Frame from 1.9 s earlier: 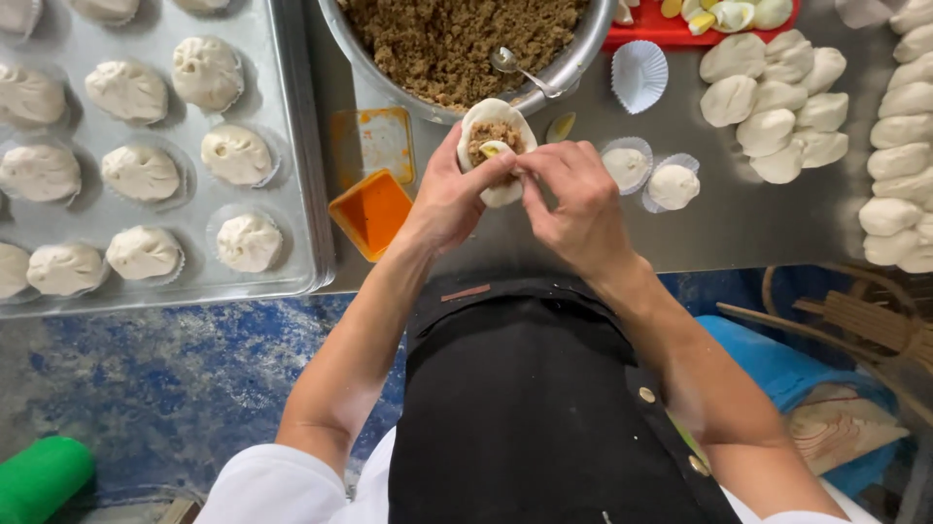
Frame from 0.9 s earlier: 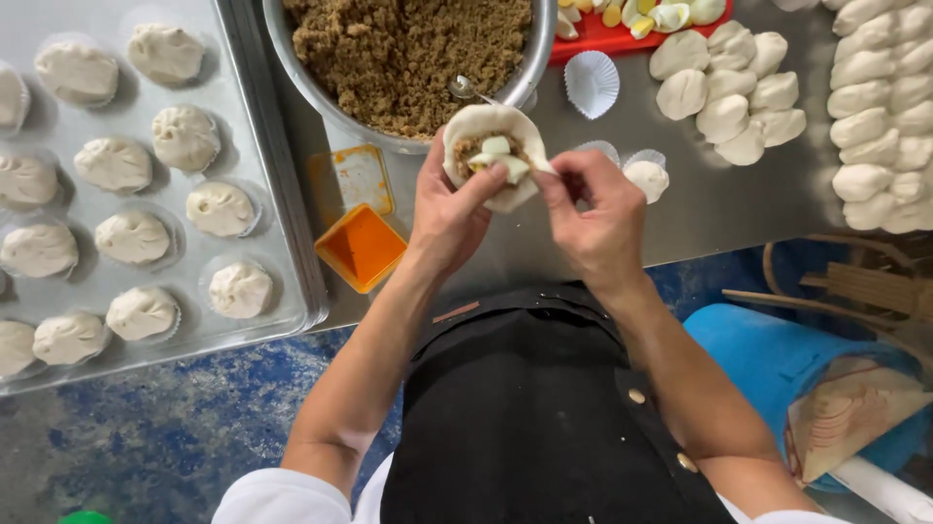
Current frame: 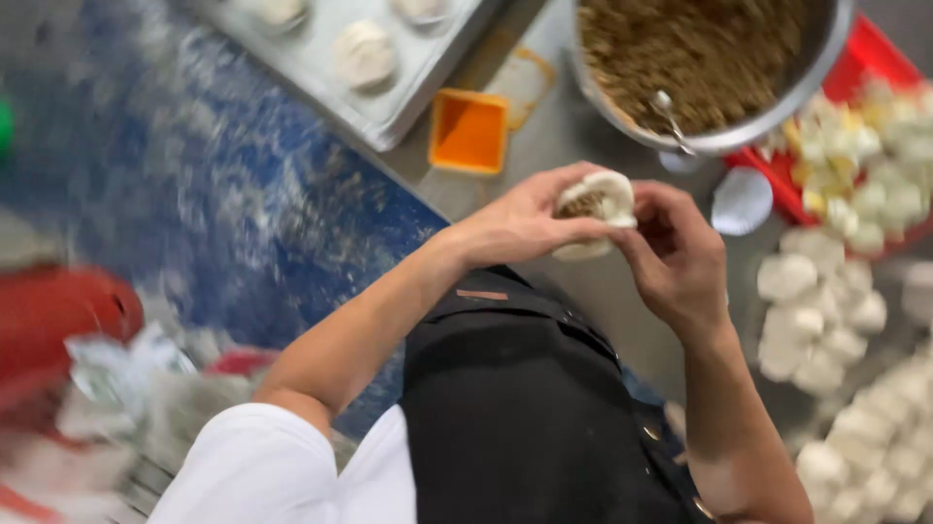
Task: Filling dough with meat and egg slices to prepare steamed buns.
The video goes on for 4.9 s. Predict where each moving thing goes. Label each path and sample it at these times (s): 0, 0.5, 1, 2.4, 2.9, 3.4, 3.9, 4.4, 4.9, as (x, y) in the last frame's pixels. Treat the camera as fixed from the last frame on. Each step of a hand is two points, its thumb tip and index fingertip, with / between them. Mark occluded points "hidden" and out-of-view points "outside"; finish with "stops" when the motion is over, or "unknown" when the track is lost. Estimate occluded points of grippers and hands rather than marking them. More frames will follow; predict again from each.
filled dough bun: (595, 213) (504, 259) (492, 273) (433, 338) (445, 359) (464, 327) (516, 309) (661, 265) (697, 200)
left hand: (599, 220)/(619, 187) (504, 262)/(519, 223) (493, 269)/(477, 230) (405, 384)/(396, 317) (415, 397)/(430, 334) (425, 328)/(455, 295) (477, 289)/(525, 276) (650, 229)/(674, 241) (679, 161)/(698, 185)
right hand: (613, 227)/(635, 195) (512, 266)/(513, 249) (508, 292)/(509, 272) (456, 324)/(449, 309) (469, 346)/(456, 317) (484, 319)/(482, 305) (537, 313)/(534, 293) (674, 282)/(684, 265) (711, 221)/(725, 195)

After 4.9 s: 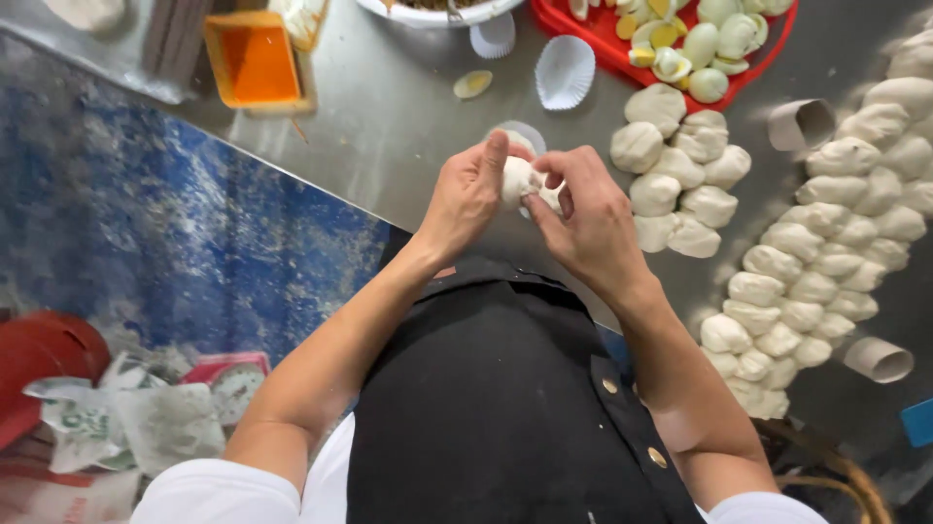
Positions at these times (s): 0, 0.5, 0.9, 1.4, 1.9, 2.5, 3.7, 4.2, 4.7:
filled dough bun: (519, 179) (572, 130) (604, 100) (583, 66) (552, 22) (624, 128) (495, 343) outside outside
left hand: (497, 137)/(528, 164) (523, 40)/(564, 106) (537, 3)/(576, 79) (482, 22)/(500, 79) outside/(518, 5) outside unknown
right hand: (529, 200)/(540, 174) (567, 145)/(593, 95) (653, 114)/(603, 86) (564, 68)/(609, 53) (537, 46)/(570, 6) (604, 128)/(643, 127) (484, 338)/(506, 343) outside outside

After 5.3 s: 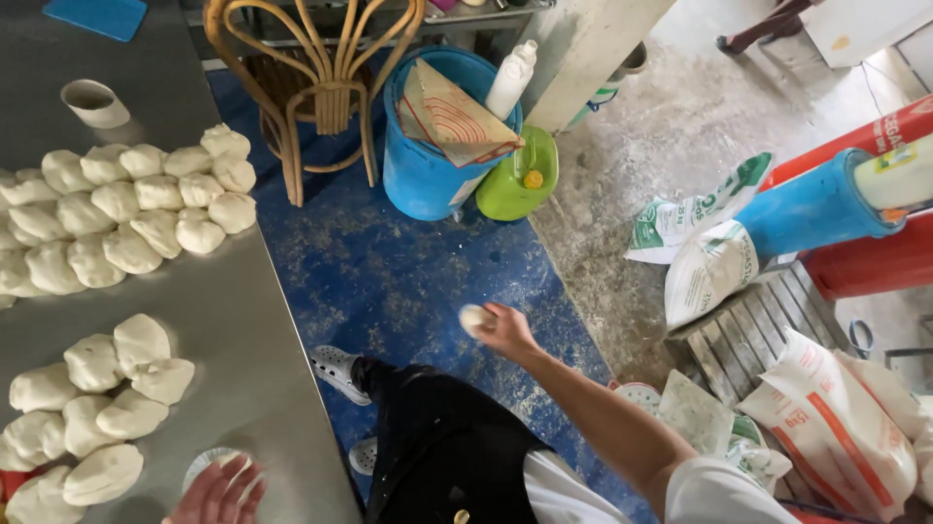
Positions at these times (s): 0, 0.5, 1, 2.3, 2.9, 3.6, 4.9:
filled dough bun: (474, 319) (304, 412) (285, 437) (292, 437) (300, 432) (292, 440) (173, 492)
white paper liner: hidden (286, 385) (283, 406) (273, 428) (282, 425) (276, 432) (175, 462)
left hand: (193, 502)/(216, 472) (230, 454)/(261, 407) (238, 474)/(251, 425) (415, 508)/(438, 445) (430, 494)/(450, 440) (443, 466)/(447, 446) outside
right hand: (476, 331)/(486, 304) (323, 437)/(305, 396) (304, 476)/(282, 413) (309, 425)/(295, 402) (317, 423)/(302, 402) (308, 433)/(297, 405) (239, 468)/(171, 472)

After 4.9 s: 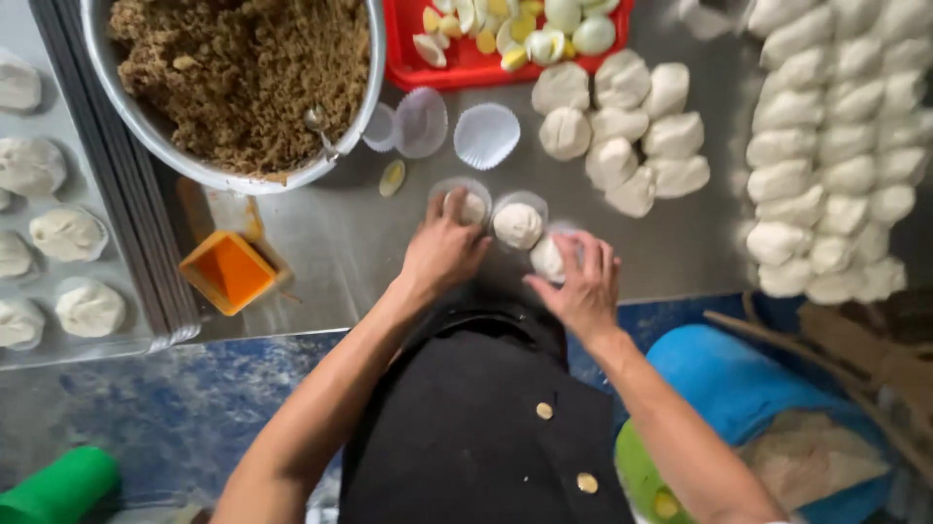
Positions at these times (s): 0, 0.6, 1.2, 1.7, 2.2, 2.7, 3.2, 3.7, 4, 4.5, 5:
filled dough bun: (554, 256) (512, 260) outside outside outside outside hidden hidden hidden hidden hidden
bun in paper liner: (464, 205) (334, 213) outside outside outside outside hidden hidden hidden hidden hidden
bun in paper liner: (518, 223) (524, 211) outside outside outside outside hidden hidden hidden hidden hidden
white dough piece: (631, 194) (631, 194) hidden hidden hidden hidden (704, 168) (672, 244) (585, 304) (519, 260) (443, 300)
white paper liner: (558, 236) (527, 271) outside hidden hidden hidden hidden hidden hidden hidden hidden
left hand: (489, 243)/(476, 238) (347, 187)/(378, 217) outside outside outside (9, 148)/outside (333, 392)/(421, 387) (660, 355)/(702, 299) (541, 179)/(588, 177) (428, 147)/(585, 43) (324, 193)/(442, 138)
right hand: (531, 277)/(554, 235) (502, 227)/(511, 194) outside outside outside outside (674, 156)/(698, 143) (694, 245)/(712, 239) (664, 305)/(646, 278) (477, 157)/(598, 74) (466, 312)/(471, 283)

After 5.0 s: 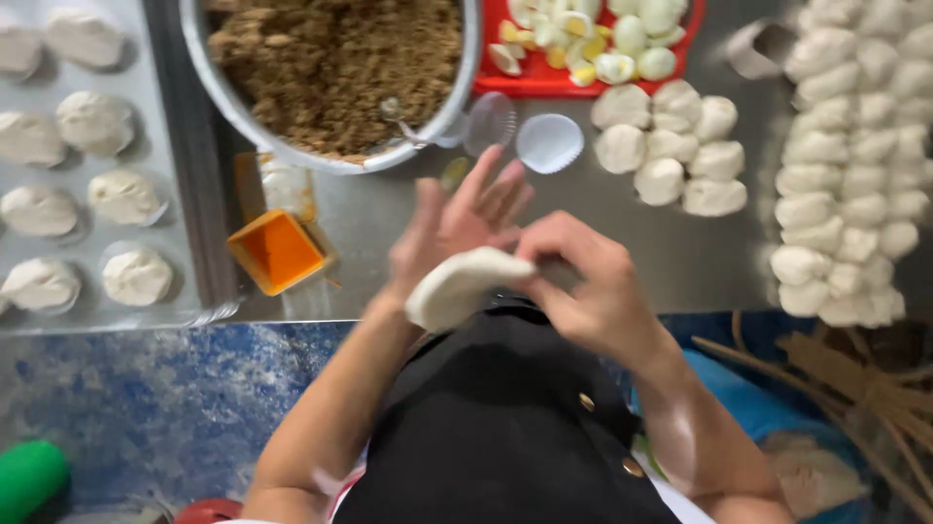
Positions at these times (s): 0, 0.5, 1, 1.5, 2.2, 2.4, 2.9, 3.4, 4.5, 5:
white dough piece: (464, 285) (380, 220) (379, 204) (365, 189) (341, 87) (338, 113) (353, 151) (356, 89) (381, 207) (403, 219)
metal spoon: (401, 122) (413, 100) (442, 82) (448, 123) (443, 46) (448, 48) (434, 105) (406, 86) (423, 74) (423, 74)
boiled egg slice: (453, 172) (453, 172) (453, 172) (453, 172) (453, 172) (453, 172) (453, 172) (453, 172) (459, 182) (409, 225)
left hand: (417, 180)/(499, 147) (388, 233)/(394, 202) (366, 199)/(378, 190) (355, 181)/(367, 171) (302, 80)/(328, 63) (320, 103)/(330, 91) (359, 153)/(348, 130) (320, 83)/(343, 62) (345, 196)/(374, 181) (403, 220)/(402, 194)
right hand: (516, 282)/(525, 259) (407, 112)/(428, 109) (456, 89)/(455, 86) (456, 102)/(450, 111) (477, 73)/(457, 50) (475, 71)/(468, 57) (454, 87)/(449, 96) (439, 118)/(413, 83) (452, 182)/(458, 164) (423, 241)/(416, 217)

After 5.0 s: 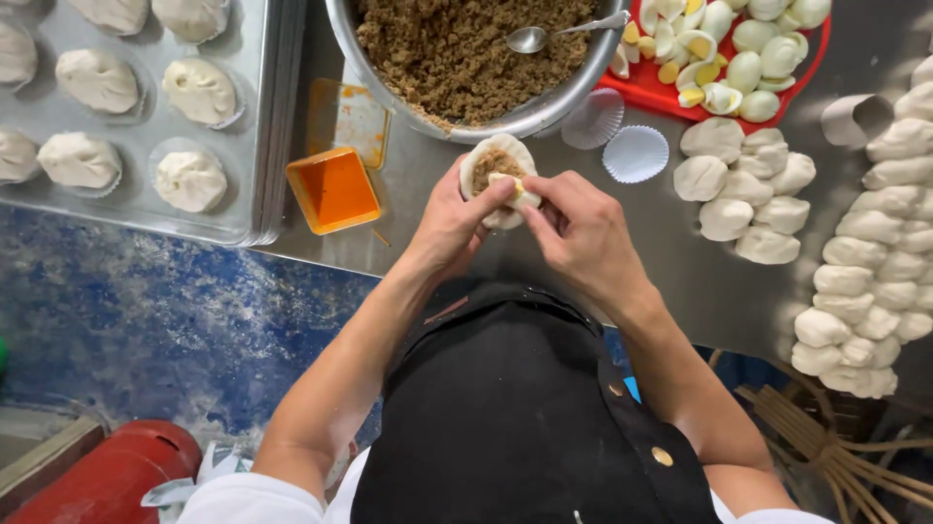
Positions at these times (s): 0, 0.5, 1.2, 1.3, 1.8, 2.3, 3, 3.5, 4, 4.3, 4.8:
white dough piece: (499, 179) (518, 203) (519, 179) (529, 192) (555, 221) (542, 234) (551, 201) (571, 197) (557, 214) (566, 240) (561, 204)
boiled egg slice: (510, 188) (510, 207) (503, 189) (511, 202) (543, 226) hidden hidden hidden hidden hidden hidden
left hand: (503, 181)/(503, 152) (526, 213)/(530, 165) (521, 189)/(514, 141) (526, 204)/(526, 150) (556, 239)/(571, 181) (556, 233)/(570, 198) (540, 222)/(541, 144) (548, 202)/(581, 159) (523, 200)/(568, 176) (539, 196)/(598, 200) (535, 158)/(587, 169)
right hand: (524, 210)/(525, 183) (552, 210)/(557, 183) (552, 210)/(569, 195) (565, 219)/(596, 173) (583, 243)/(606, 184) (570, 243)/(576, 209) (568, 219)/(584, 209) (560, 221)/(589, 173) (585, 225)/(606, 203) (580, 254)/(603, 205) (583, 220)/(595, 203)

